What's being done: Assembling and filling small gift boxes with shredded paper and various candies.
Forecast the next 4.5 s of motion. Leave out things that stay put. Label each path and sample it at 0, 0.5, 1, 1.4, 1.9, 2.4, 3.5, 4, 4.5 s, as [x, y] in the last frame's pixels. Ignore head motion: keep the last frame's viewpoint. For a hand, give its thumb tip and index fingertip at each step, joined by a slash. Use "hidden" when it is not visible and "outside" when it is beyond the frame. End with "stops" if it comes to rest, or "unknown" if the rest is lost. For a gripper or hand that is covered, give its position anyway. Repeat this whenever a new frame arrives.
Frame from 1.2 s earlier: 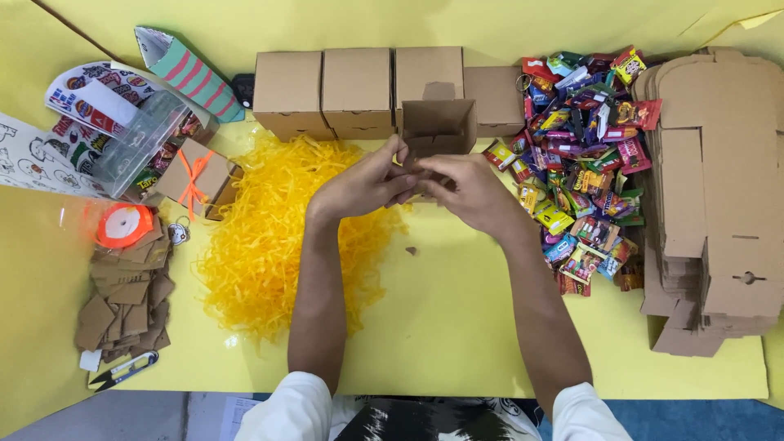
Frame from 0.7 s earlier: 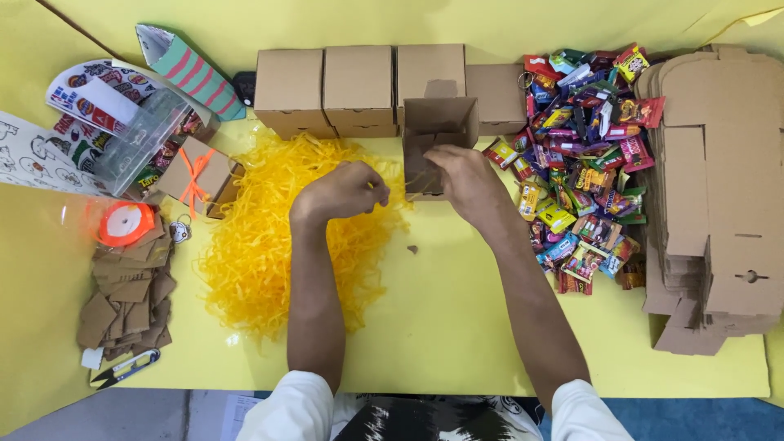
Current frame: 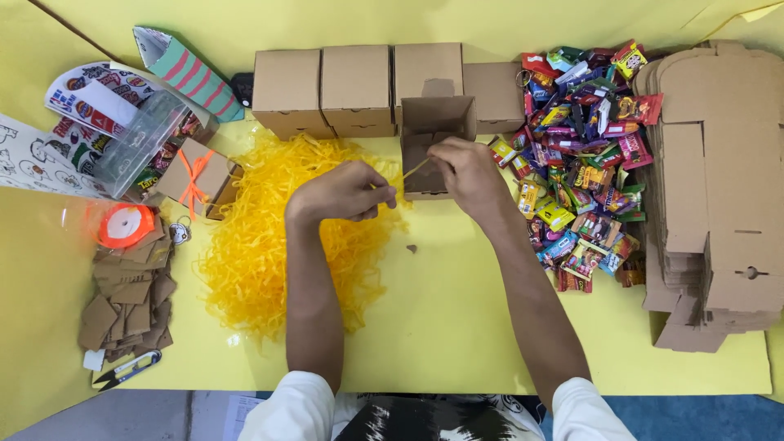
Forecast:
left hand: [386, 194]/[393, 210] [386, 190]/[390, 205] [400, 176]/[408, 190] [407, 177]/[412, 188] [397, 177]/[402, 189] [393, 174]/[400, 189] [406, 176]/[415, 185] [408, 175]/[415, 183] [400, 178]/[405, 188]
right hand: [435, 158]/[419, 158] [447, 154]/[426, 144] [429, 164]/[414, 162] [426, 167]/[408, 161] [429, 159]/[413, 153] [425, 166]/[411, 165] [422, 175]/[405, 172] [419, 178]/[399, 166] [438, 163]/[421, 156]

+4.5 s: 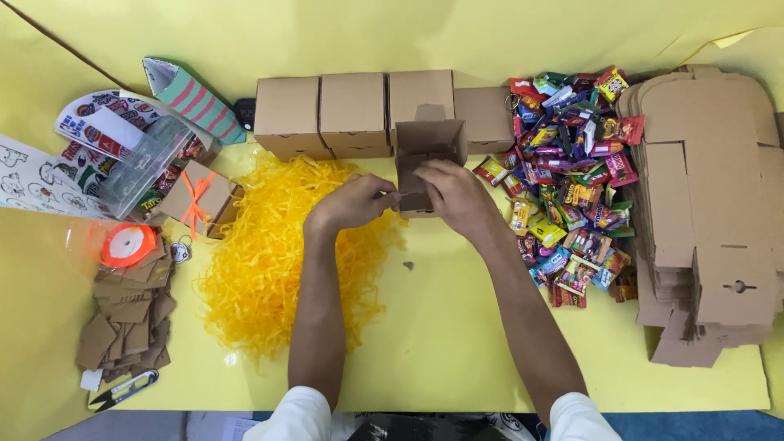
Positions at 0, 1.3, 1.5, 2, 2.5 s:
left hand: [394, 197]/[400, 207] [395, 193]/[401, 202] [408, 191]/[407, 202] [411, 190]/[412, 202] [396, 191]/[398, 206]
right hand: [431, 183]/[415, 177] [434, 187]/[427, 188] [438, 187]/[432, 189] [434, 175]/[427, 174] [435, 186]/[430, 187]

